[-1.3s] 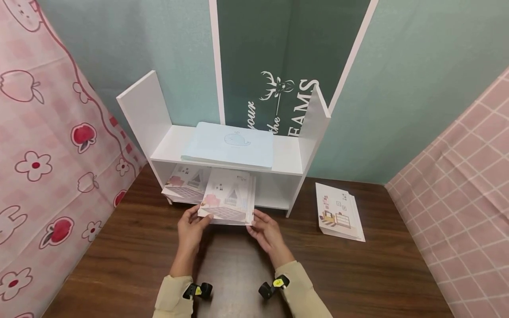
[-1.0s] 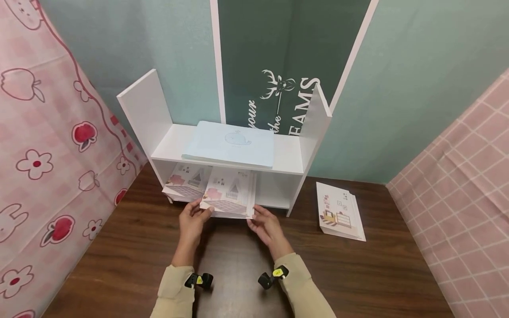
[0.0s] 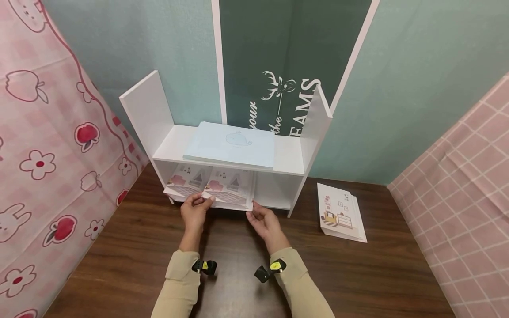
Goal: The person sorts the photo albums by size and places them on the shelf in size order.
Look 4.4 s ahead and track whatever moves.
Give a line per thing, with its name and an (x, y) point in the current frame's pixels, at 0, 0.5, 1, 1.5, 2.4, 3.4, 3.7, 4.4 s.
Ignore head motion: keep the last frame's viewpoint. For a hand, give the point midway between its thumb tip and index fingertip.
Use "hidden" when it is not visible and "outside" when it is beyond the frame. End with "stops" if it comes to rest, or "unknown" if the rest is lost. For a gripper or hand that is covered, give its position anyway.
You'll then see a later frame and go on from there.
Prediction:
left hand: (212, 197) (212, 197) (211, 201) (214, 216) (230, 232) (263, 239) (272, 238) (293, 237)
right hand: (257, 206) (263, 209) (260, 212) (253, 223) (265, 234) (298, 237) (308, 236) (327, 236)

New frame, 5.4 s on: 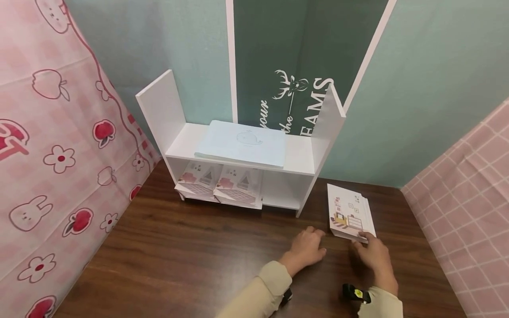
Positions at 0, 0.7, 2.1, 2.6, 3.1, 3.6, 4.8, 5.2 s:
stack of albums with yellow armchair cover: (350, 213) (350, 213) (350, 217) (352, 213) (352, 218) (349, 227) (340, 242) (328, 245)
left hand: (331, 244) (337, 234) (337, 229) (339, 226) (336, 232) (333, 239) (321, 264) (307, 265)
right hand: (366, 239) (381, 235) unknown

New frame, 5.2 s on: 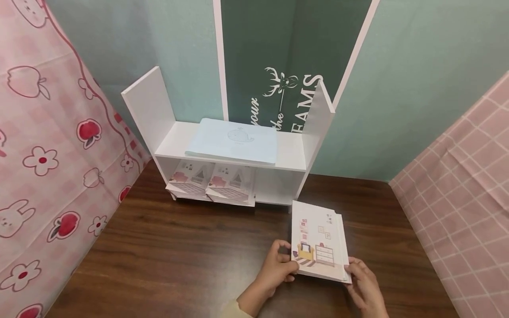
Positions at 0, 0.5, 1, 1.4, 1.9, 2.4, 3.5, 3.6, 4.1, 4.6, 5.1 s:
stack of albums with yellow armchair cover: (320, 240) (306, 239) (293, 236) (281, 234) (269, 231) (264, 223) (266, 197) (267, 196) (267, 191) (267, 188) hidden
left hand: (300, 260) (285, 256) (271, 256) (260, 256) (248, 253) (242, 245) (248, 215) (248, 214) (249, 207) (250, 203) unknown
right hand: (352, 266) (337, 266) (325, 262) (313, 259) (302, 258) (297, 253) (296, 225) (296, 223) (295, 215) (295, 209) unknown

